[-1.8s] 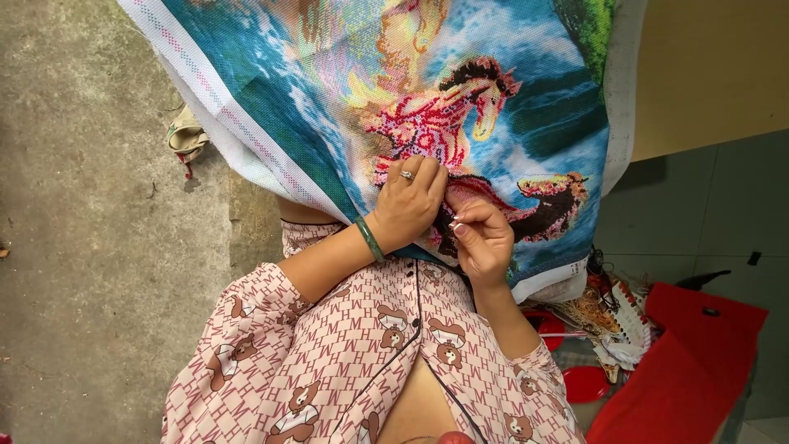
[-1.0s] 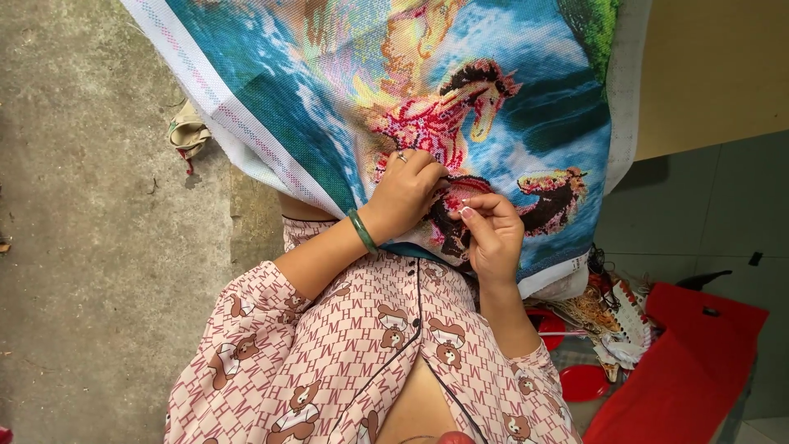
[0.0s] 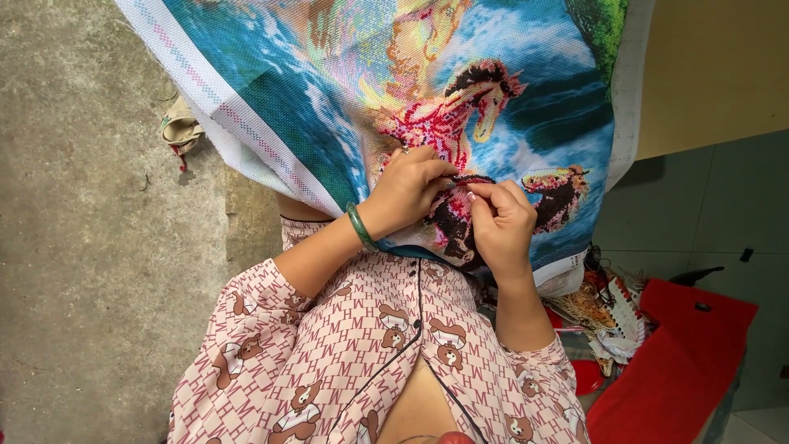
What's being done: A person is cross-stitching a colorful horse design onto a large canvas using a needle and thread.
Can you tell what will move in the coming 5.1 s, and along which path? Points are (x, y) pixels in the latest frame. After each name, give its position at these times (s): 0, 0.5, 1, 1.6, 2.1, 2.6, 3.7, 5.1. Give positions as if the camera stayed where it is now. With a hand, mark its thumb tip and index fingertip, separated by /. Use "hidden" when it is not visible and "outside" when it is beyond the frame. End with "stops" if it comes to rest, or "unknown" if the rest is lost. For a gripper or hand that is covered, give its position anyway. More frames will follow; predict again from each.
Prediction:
right hand: (473, 195)/(469, 186) (483, 183)/(471, 183) (491, 183)/(472, 183) (496, 166)/(474, 177) (483, 164)/(477, 177) (477, 167)/(475, 174) (493, 183)/(479, 182) (488, 190)/(472, 189)

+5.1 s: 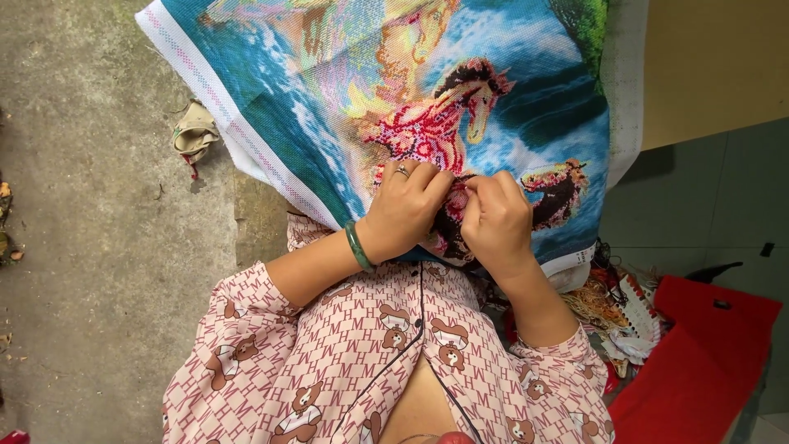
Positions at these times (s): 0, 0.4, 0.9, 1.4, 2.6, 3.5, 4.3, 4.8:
right hand: (482, 189)/(467, 189) (476, 187)/(467, 188) (471, 188)/(466, 191) (469, 192)/(463, 190) (456, 189)/(457, 183) stops

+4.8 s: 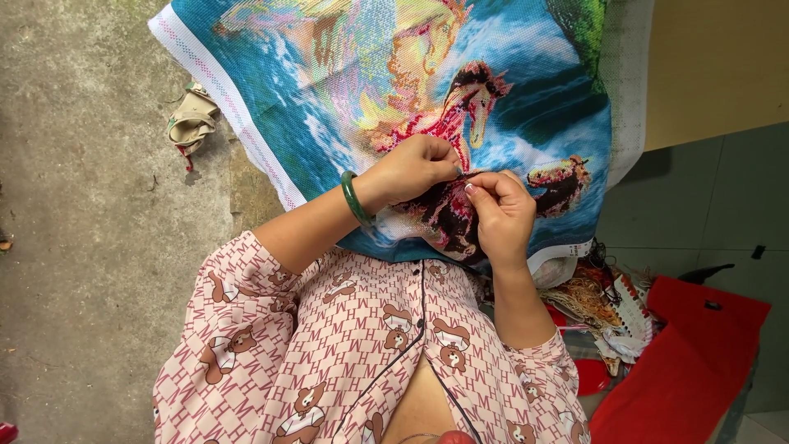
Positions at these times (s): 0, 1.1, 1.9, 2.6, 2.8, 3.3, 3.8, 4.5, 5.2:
needle with thread: (464, 179) (467, 182) (458, 183) (456, 156) (472, 141) (498, 123) (507, 129) (521, 117) (525, 109)
left hand: (457, 171)/(449, 180) (456, 176)/(449, 182) (447, 191)/(456, 169) (455, 183)/(438, 174) (452, 187)/(444, 173) (440, 200)/(450, 174) (441, 200)/(447, 177) (430, 212)/(469, 190) (436, 213)/(467, 192)
right hand: (466, 186)/(466, 185) (474, 182)/(468, 186) (462, 179)/(485, 166) (460, 145)/(460, 160) (479, 133)/(472, 149) (517, 118)/(507, 122) (522, 129)/(511, 131) (536, 116)/(521, 118) (543, 111)/(526, 111)

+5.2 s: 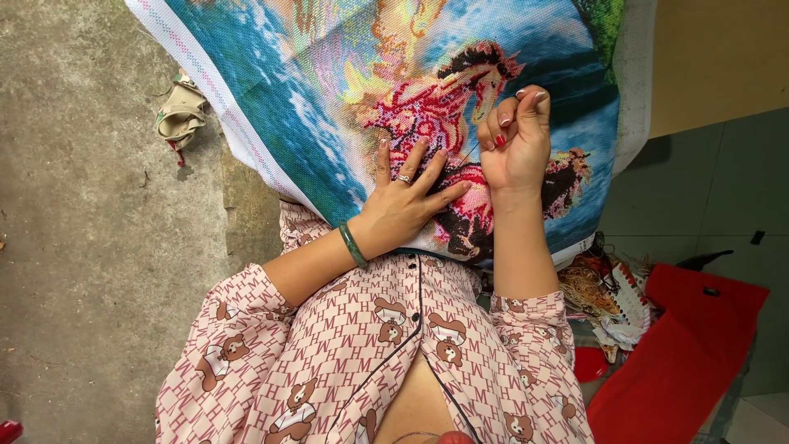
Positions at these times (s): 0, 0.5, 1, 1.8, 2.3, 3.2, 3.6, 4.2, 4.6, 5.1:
needle with thread: (526, 94) (527, 92) (526, 91) (527, 90) (527, 88) (473, 187) (437, 214) (424, 219) (442, 214) (461, 180)
left hand: (435, 203)/(467, 181) (443, 204)/(455, 176) (438, 207)/(460, 181) (442, 205)/(465, 171) (441, 201)/(469, 177) (450, 185)/(446, 158) (449, 166)/(441, 165) (455, 166)/(446, 159) (451, 180)/(448, 165) (453, 170)/(445, 173)
right hand: (546, 96)/(528, 97) (544, 94)/(526, 95) (543, 92)/(525, 95) (544, 92)/(526, 95) (544, 90)/(526, 93) (494, 185)/(488, 183) (442, 212)/(438, 212) (428, 217)/(424, 221) (447, 209)/(442, 211) (467, 184)/(466, 178)

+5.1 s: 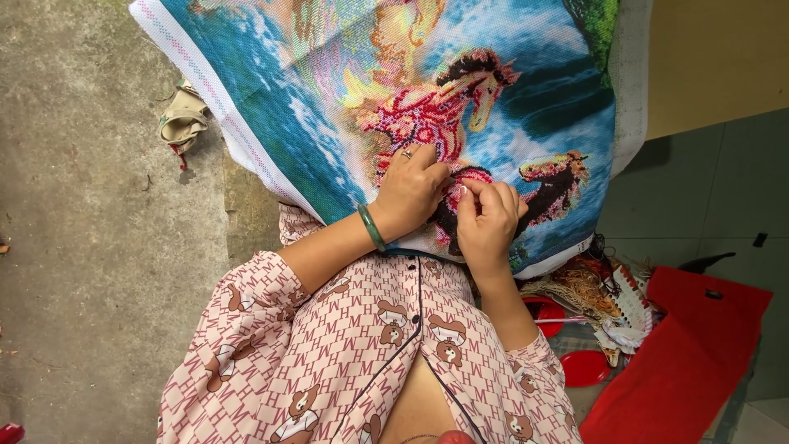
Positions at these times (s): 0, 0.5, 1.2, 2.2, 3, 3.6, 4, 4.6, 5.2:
needle with thread: (457, 183) (453, 177) (454, 176) (454, 179) (454, 179) (452, 177) (454, 162) (453, 152) (441, 167)
left hand: (450, 173)/(442, 175) (450, 169)/(439, 177) (450, 170)/(439, 179) (451, 173)/(446, 176) (454, 173)/(448, 177) (450, 174)/(448, 174) (411, 177)/(424, 155) (412, 178)/(425, 167) (423, 178)/(420, 177)
right hand: (464, 186)/(462, 181) (462, 184)/(459, 178) (462, 181)/(458, 179) (461, 181)/(456, 182) (461, 179)/(456, 182) (453, 179)/(458, 176) (460, 164)/(457, 162) (457, 139)/(459, 157) (445, 163)/(451, 159)

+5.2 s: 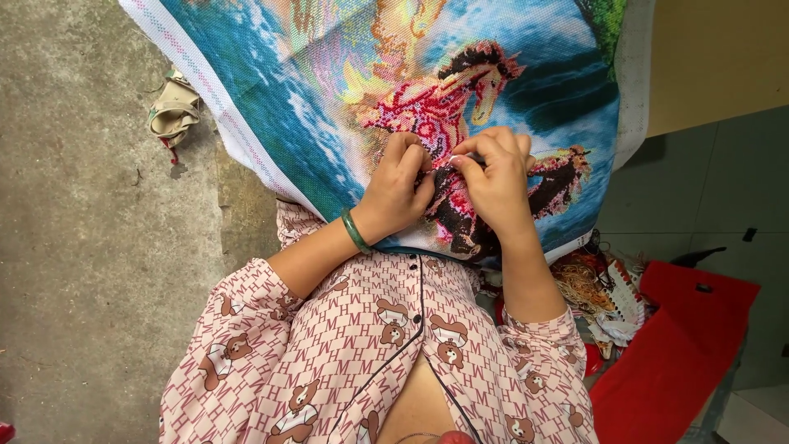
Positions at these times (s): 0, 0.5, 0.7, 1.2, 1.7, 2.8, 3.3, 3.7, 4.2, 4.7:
needle with thread: (445, 162) (444, 160) (449, 154) (465, 136) (466, 134) (473, 138) (468, 157) (454, 163) (450, 166) (466, 157)
left hand: (426, 173)/(424, 172) (436, 175)/(424, 174) (437, 175)/(425, 172) (432, 176)/(431, 181) (450, 186)/(444, 187) (426, 181)/(434, 181) (451, 167)/(443, 171) stops
right hand: (449, 157)/(455, 154) (446, 156)/(457, 163) (450, 147)/(456, 155) (468, 124)/(470, 136) (471, 124)/(471, 133) (479, 128)/(480, 137) (470, 148)/(467, 153) (467, 159)/(456, 164) (451, 153)/(454, 161) (471, 148)/(469, 155)

